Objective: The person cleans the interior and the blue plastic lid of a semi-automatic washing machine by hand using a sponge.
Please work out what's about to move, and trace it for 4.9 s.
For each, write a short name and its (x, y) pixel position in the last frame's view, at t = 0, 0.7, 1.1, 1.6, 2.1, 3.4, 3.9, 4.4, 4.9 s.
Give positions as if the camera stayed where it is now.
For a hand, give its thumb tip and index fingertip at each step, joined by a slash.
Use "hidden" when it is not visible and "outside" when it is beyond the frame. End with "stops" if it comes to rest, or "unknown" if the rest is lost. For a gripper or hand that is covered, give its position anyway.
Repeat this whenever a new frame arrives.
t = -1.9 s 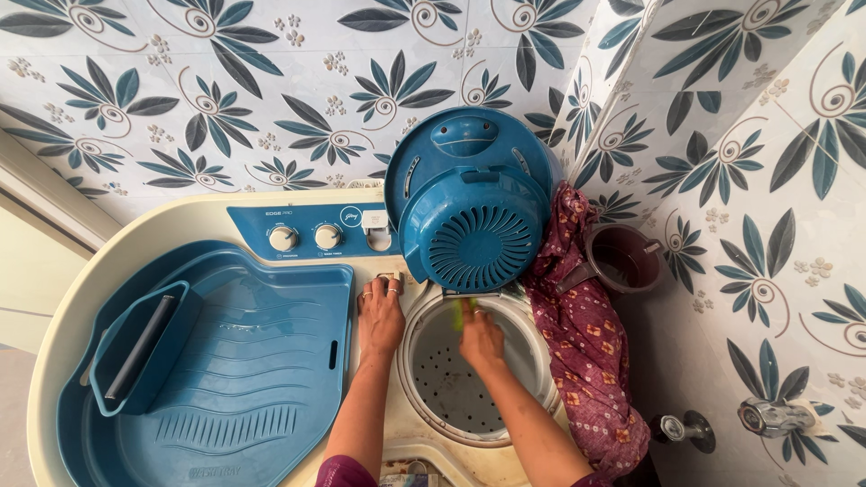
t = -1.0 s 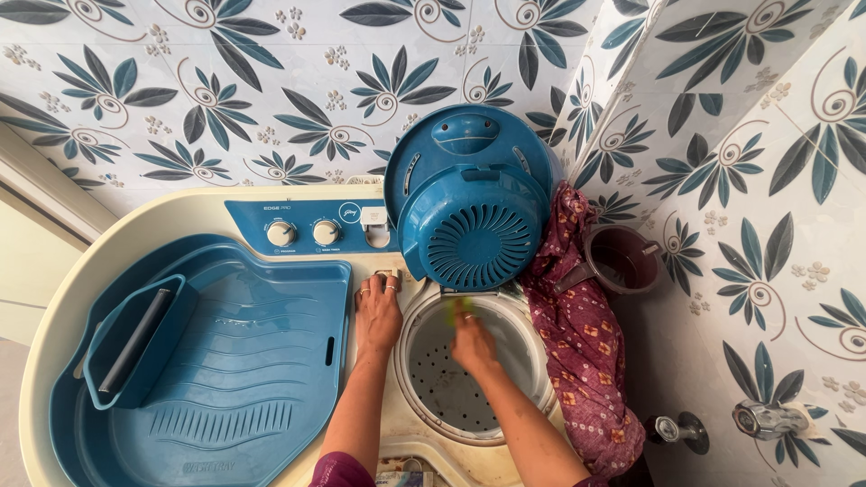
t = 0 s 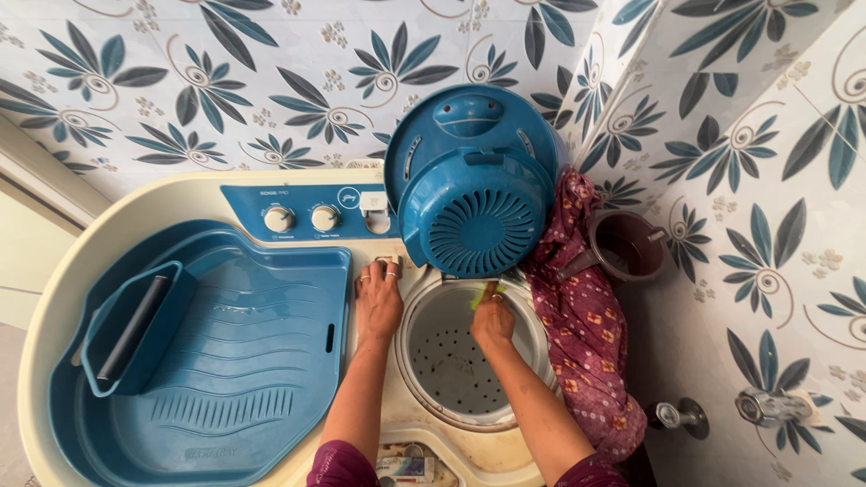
yellow-green sponge: (486, 296) (468, 296) (421, 323) (435, 306) (420, 348) (496, 303) (482, 294) (460, 298) (427, 321)
right hand: (478, 320)/(496, 279) (466, 327)/(472, 282) (428, 346)/(418, 308) (437, 322)/(439, 293) (423, 347)/(414, 342) (503, 305)/(507, 301) (488, 298)/(499, 290) (472, 301)/(472, 293) (440, 317)/(433, 303)

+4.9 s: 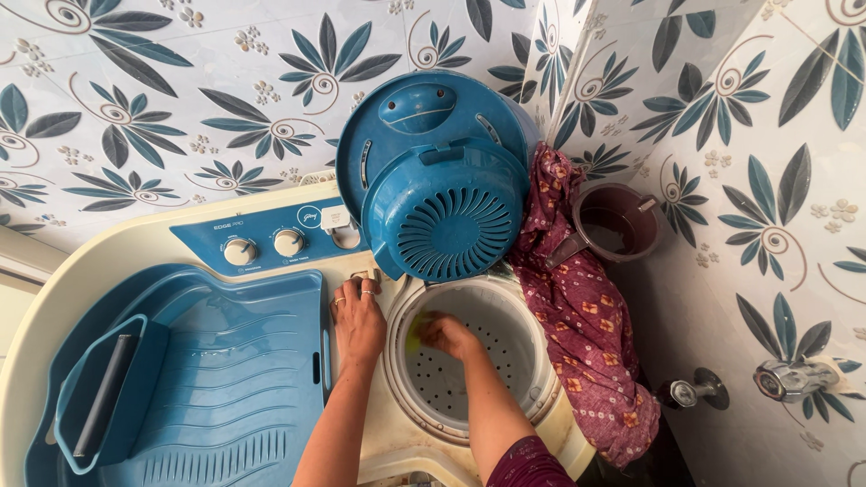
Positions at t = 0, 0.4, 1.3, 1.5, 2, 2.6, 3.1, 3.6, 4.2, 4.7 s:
yellow-green sponge: (418, 331) (422, 321) (446, 331) (487, 338) (445, 370) (469, 376) (475, 382) (481, 390) (420, 389) (437, 360)
left hand: (369, 302)/(376, 288) (370, 298)/(377, 287) (375, 298)/(382, 285) (370, 291)/(377, 278) (363, 295)/(370, 281) (360, 301)/(368, 285) (359, 301)/(367, 285) (357, 303)/(365, 286) (349, 306)/(356, 295) (348, 303)/(355, 291)
right hand: (430, 326)/(422, 311) (427, 320)/(427, 299) (448, 330)/(446, 325) (481, 332)/(479, 331) (452, 352)/(452, 353) (456, 356)/(458, 360) (448, 355)/(452, 361) (432, 353)/(438, 360) (395, 369)/(411, 383) (429, 366)/(420, 351)

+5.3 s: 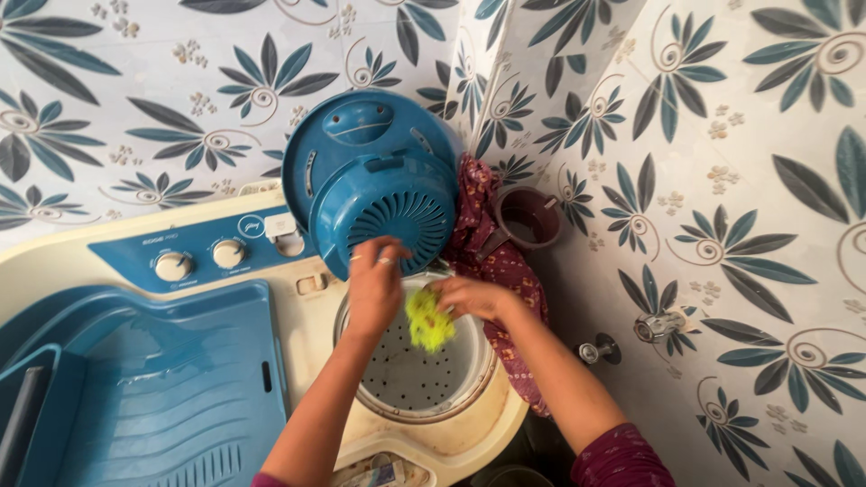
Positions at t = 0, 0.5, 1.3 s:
yellow-green sponge: (429, 321) (436, 347) (446, 386)
maroon plastic mug: (528, 218) (528, 218) (592, 229)
left hand: (390, 267)/(404, 254) (585, 273)/(580, 246) (575, 269)/(582, 271)
right hand: (440, 307)/(420, 300) (442, 355)/(432, 331) (436, 357)/(426, 329)

